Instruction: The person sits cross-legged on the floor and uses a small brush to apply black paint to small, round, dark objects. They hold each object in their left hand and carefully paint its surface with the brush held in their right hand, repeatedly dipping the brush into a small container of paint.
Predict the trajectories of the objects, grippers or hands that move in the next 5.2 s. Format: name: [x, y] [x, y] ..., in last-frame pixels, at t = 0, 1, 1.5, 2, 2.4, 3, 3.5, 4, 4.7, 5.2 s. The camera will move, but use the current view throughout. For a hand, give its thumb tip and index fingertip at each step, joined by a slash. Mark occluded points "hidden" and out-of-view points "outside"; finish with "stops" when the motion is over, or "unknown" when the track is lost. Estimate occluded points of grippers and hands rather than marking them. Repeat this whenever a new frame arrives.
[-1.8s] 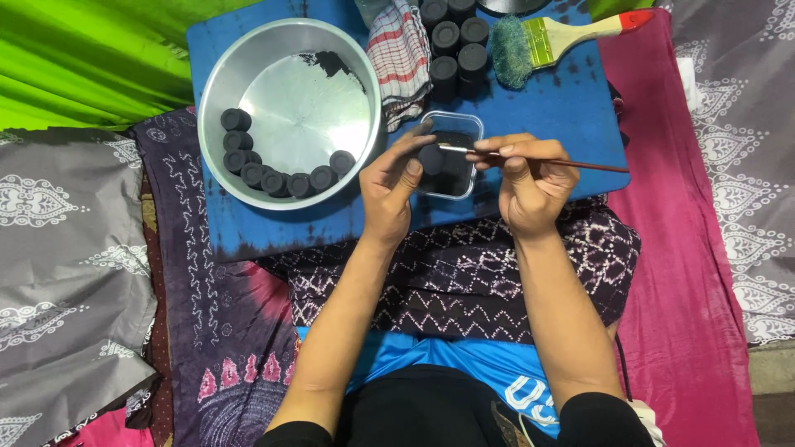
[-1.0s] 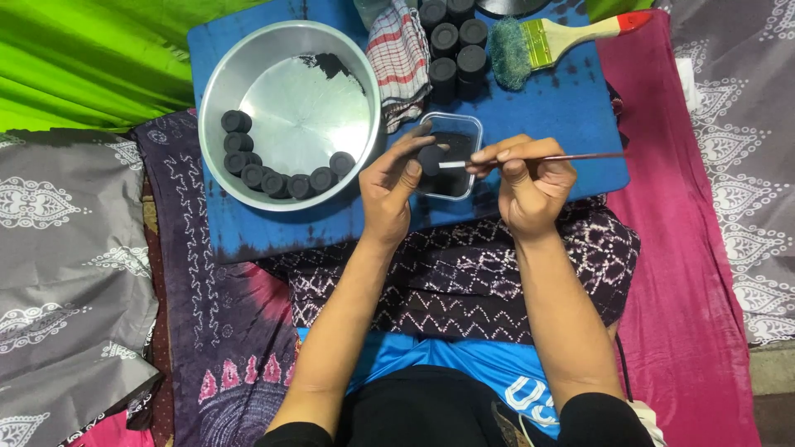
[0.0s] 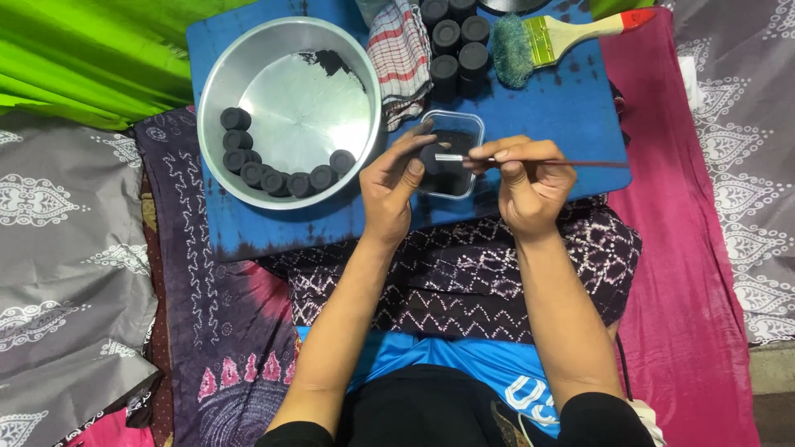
thin paintbrush with dark red handle: [530, 161] [534, 164] [534, 164] [537, 159] [545, 152] [545, 155] [545, 143] [545, 143] [534, 153] [532, 146]
left hand: [429, 158]/[436, 135] [435, 162]/[438, 140] [436, 165]/[431, 138] [439, 166]/[424, 153] [441, 168]/[424, 155] [440, 166]/[424, 155] [439, 165]/[424, 153] [436, 163]/[420, 153] [439, 163]/[428, 146] [445, 164]/[428, 154]
right hand: [512, 160]/[502, 159] [514, 166]/[504, 165] [515, 167]/[506, 165] [522, 160]/[511, 158] [531, 149]/[520, 150] [531, 153]/[519, 153] [532, 140]/[521, 143] [531, 138]/[520, 143] [525, 151]/[513, 153] [522, 141]/[510, 147]

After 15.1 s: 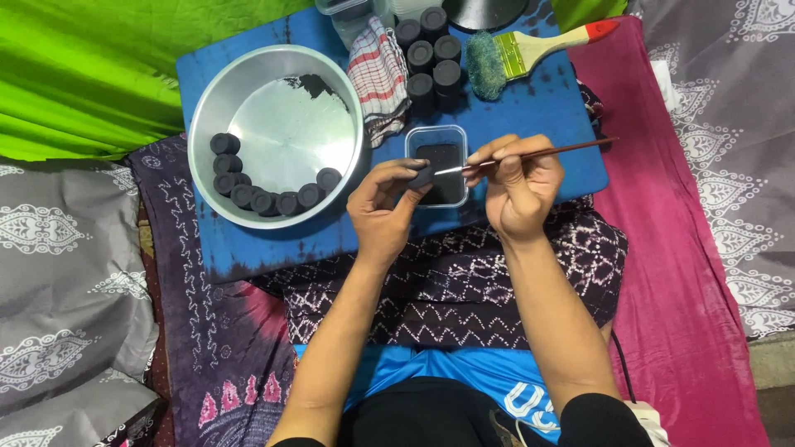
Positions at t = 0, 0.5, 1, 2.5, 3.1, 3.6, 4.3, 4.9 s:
thin paintbrush with dark red handle: [524, 155] [526, 155] [526, 149] [522, 150] [520, 147] [516, 152] [513, 181] [515, 183]
left hand: [430, 179]/[416, 175] [429, 179]/[415, 175] [430, 179]/[416, 175] [432, 180]/[421, 170] [431, 180]/[423, 167] [430, 180]/[426, 165] [440, 187]/[418, 156] [440, 189]/[417, 160]
right hand: [513, 152]/[503, 158] [516, 149]/[505, 156] [520, 143]/[507, 151] [513, 145]/[501, 154] [515, 140]/[502, 147] [508, 146]/[498, 154] [488, 180]/[483, 180] [491, 183]/[483, 182]

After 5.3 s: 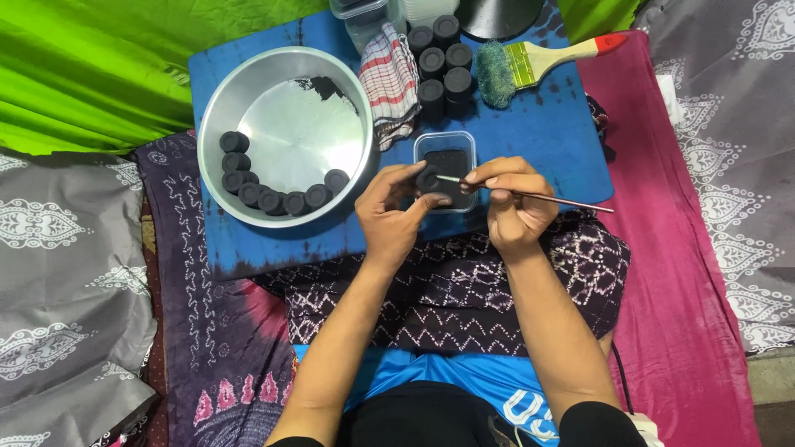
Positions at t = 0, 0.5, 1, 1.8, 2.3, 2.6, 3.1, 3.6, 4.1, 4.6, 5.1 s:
thin paintbrush with dark red handle: [523, 194] [518, 196] [520, 192] [520, 193] [530, 184] [530, 184] [530, 190] [525, 196] [526, 202] [525, 198] [577, 189]
right hand: [498, 191]/[487, 188] [495, 196]/[483, 193] [496, 192]/[484, 188] [496, 190]/[485, 185] [465, 178]/[468, 175] [463, 181]/[468, 179] [463, 188]/[467, 190] [462, 194]/[465, 195] [457, 200]/[459, 198] [457, 198]/[461, 196] [513, 176]/[505, 179]

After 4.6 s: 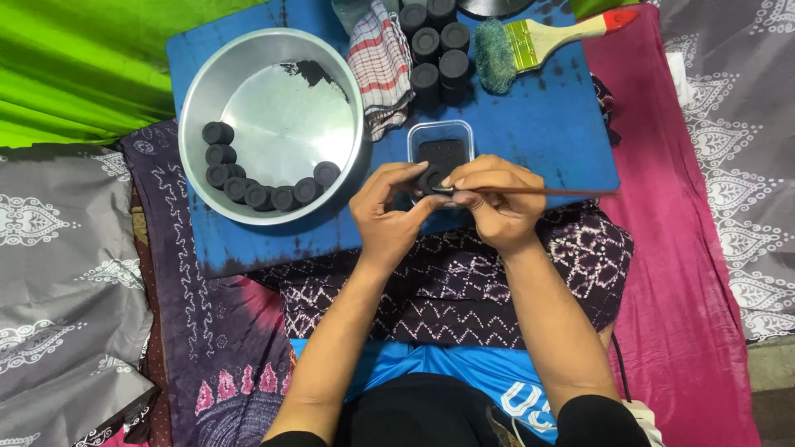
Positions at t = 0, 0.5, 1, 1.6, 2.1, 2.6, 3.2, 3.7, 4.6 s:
thin paintbrush with dark red handle: [524, 191] [580, 182] [597, 145] [592, 141] [585, 144] [543, 190] [527, 198] [527, 202] [537, 178]
left hand: [451, 193]/[424, 167] [449, 190]/[422, 165] [454, 187]/[417, 133] [444, 181]/[435, 149] [453, 188]/[426, 167] [453, 184]/[424, 159] [452, 187]/[433, 157] stops
right hand: [453, 191]/[457, 188] [512, 168]/[503, 170] [547, 135]/[539, 140] [538, 132]/[531, 138] [527, 141]/[523, 143] [476, 181]/[489, 178] [456, 187]/[464, 181] [455, 193]/[462, 181] [469, 177]/[471, 165]

